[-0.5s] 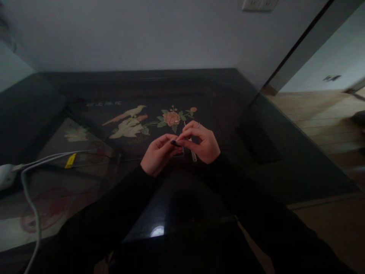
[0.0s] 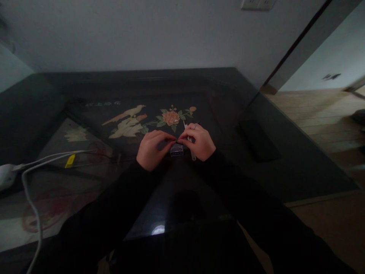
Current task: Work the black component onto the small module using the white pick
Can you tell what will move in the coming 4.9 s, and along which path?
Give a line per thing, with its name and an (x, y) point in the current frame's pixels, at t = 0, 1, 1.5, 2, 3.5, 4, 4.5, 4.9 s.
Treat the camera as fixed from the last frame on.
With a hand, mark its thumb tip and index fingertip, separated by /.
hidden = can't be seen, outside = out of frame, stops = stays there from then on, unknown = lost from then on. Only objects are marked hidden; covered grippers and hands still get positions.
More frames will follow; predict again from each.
small clear and black module: (177, 151) (177, 151) (177, 151) (177, 150) (178, 149) (203, 130) (214, 136) (214, 134)
left hand: (174, 141)/(176, 141) (173, 143)/(174, 143) (173, 148)/(172, 149) (173, 147)/(174, 141) (172, 147)/(173, 142) (171, 139)/(174, 138) (197, 151)/(197, 139) (188, 151)/(189, 140)
right hand: (178, 140)/(179, 142) (178, 143)/(181, 144) (177, 147)/(178, 148) (179, 143)/(179, 141) (173, 158)/(175, 143) (197, 138)/(199, 126) (211, 143)/(209, 132) (209, 138)/(210, 130)

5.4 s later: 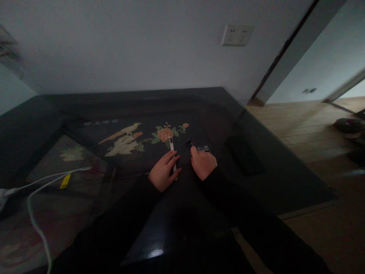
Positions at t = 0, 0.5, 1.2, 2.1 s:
right hand: (193, 156)/(191, 154) (190, 158)/(189, 155) (200, 157)/(200, 146) (199, 156)/(199, 144)

